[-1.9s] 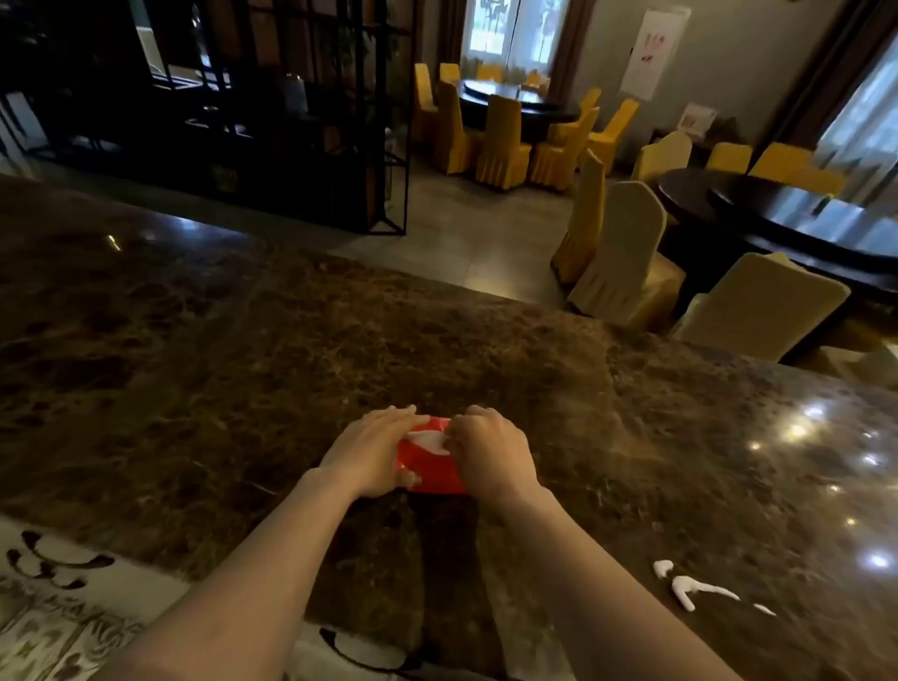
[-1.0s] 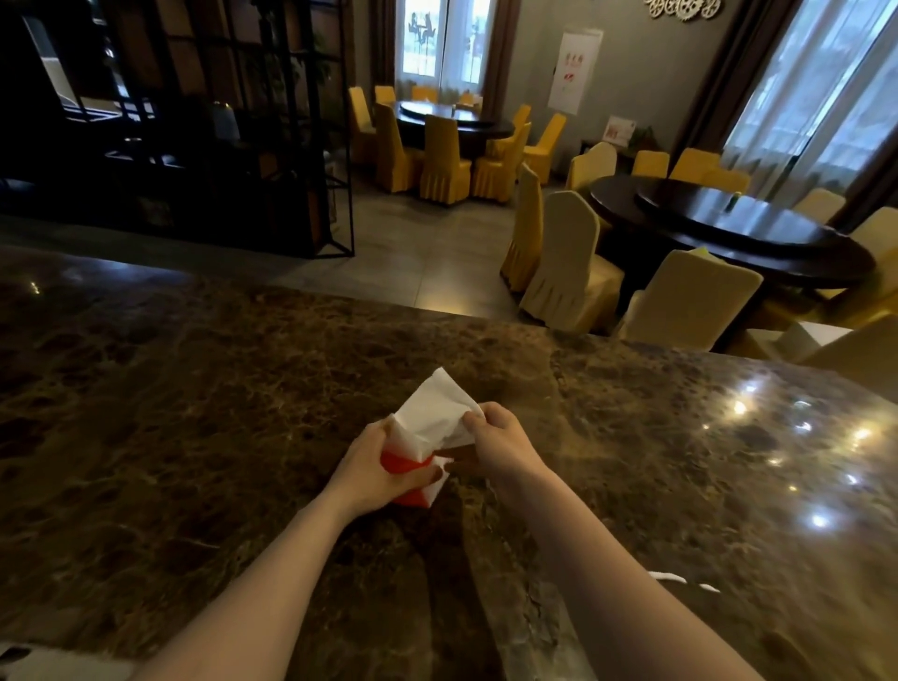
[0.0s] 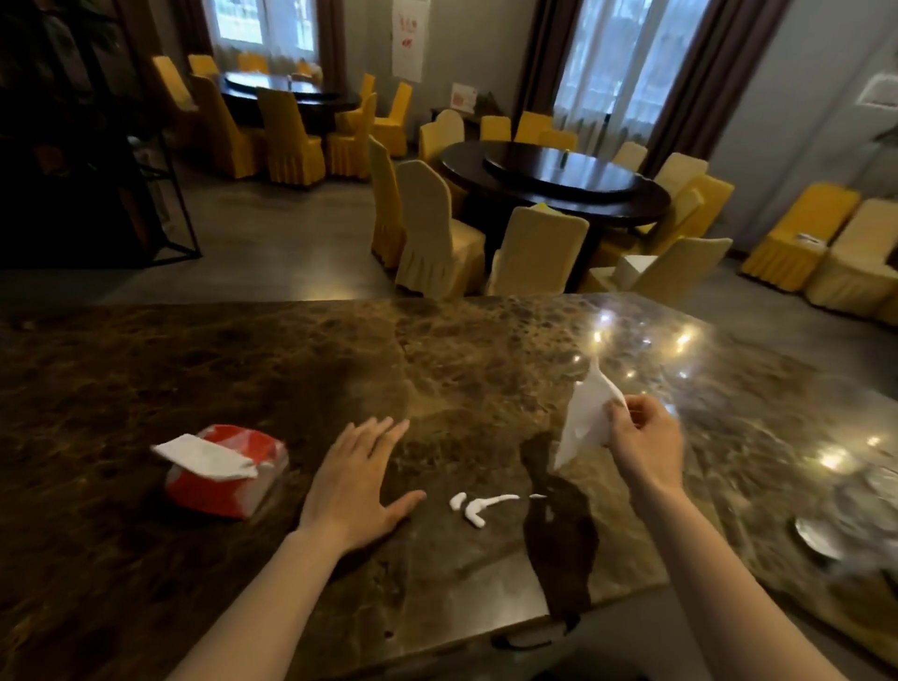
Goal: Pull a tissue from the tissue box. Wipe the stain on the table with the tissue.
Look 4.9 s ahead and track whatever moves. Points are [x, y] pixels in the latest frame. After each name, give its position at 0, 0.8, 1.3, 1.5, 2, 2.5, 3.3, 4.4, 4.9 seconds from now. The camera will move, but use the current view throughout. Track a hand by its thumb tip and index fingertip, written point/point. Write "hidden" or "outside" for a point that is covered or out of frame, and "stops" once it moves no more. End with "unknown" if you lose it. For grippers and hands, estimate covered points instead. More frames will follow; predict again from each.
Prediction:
white tissue: [588, 414] [503, 481] [488, 497] [503, 499] [503, 504] [541, 487] [538, 470] [476, 505] [501, 491]
left hand: [427, 485]/[405, 412] [397, 551]/[349, 461] [398, 552]/[352, 462] [399, 551]/[352, 461] [399, 553]/[350, 461] [402, 561]/[348, 461] [403, 556]/[349, 459] [401, 561]/[349, 462] [406, 586]/[355, 474]
right hand: [611, 403]/[605, 408] [509, 499]/[509, 466] [440, 540]/[439, 493] [460, 531]/[457, 492] [472, 524]/[467, 480] [506, 499]/[507, 460] [544, 494]/[540, 481] [479, 538]/[470, 530] [515, 519]/[498, 501]

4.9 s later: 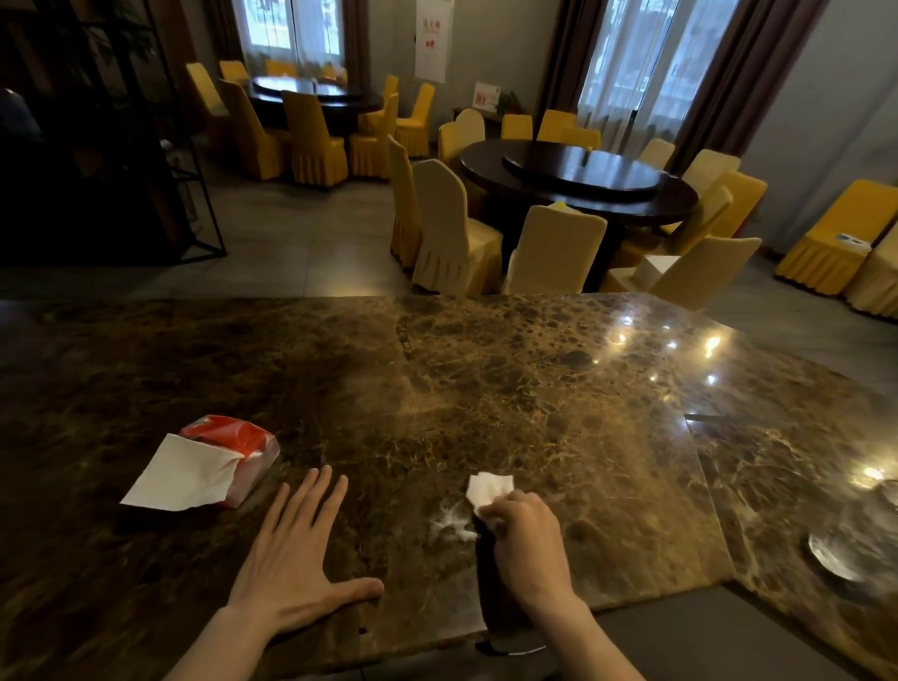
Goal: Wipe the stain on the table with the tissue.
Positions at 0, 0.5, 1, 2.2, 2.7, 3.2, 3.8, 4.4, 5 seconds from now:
white tissue: [488, 491] [462, 502] [448, 519] [523, 499] [517, 505] [539, 508] [497, 505] [422, 531] [436, 534]
left hand: [383, 582]/[341, 469] [383, 585]/[341, 469] [383, 585]/[341, 470] [383, 583]/[343, 468] [380, 603]/[346, 472] stops
right hand: [502, 521]/[485, 502] [454, 547]/[445, 517] [444, 556]/[433, 522] [530, 505]/[522, 503] [519, 521]/[517, 523] [553, 532]/[548, 526] [507, 514]/[504, 520] [422, 570]/[413, 543] [445, 562]/[438, 552]

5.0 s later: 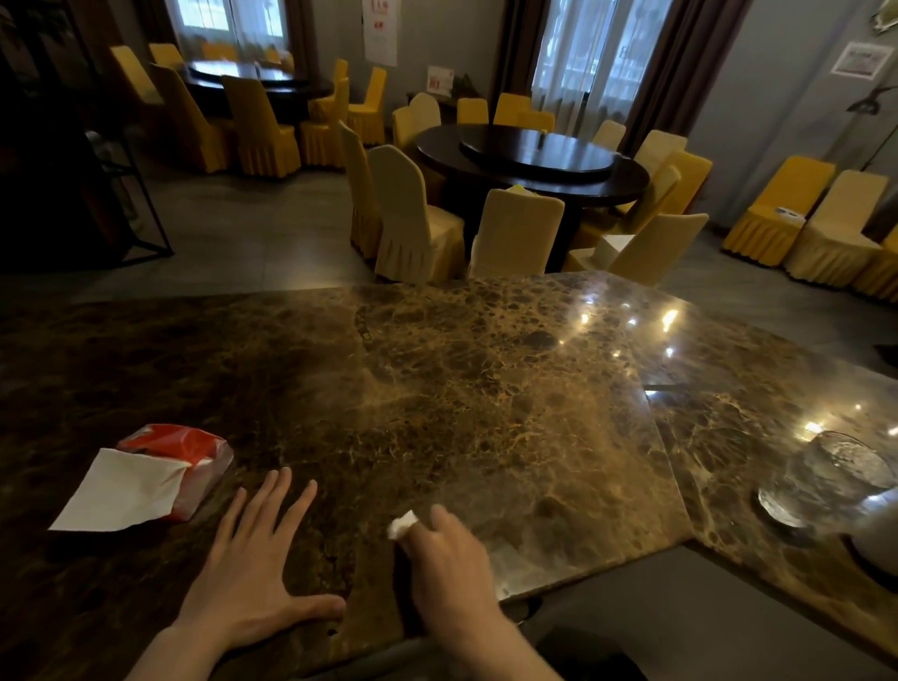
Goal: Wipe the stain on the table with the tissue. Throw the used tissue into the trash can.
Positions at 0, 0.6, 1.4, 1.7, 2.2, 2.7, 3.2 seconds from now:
white tissue: [403, 525] [372, 522] [525, 483] [426, 505] [431, 493] [487, 495] [436, 654]
right hand: [413, 553]/[406, 544] [379, 556]/[369, 543] [532, 500]/[528, 505] [434, 531]/[425, 533] [436, 514]/[430, 510] [489, 520]/[479, 514] [453, 662]/[449, 663]

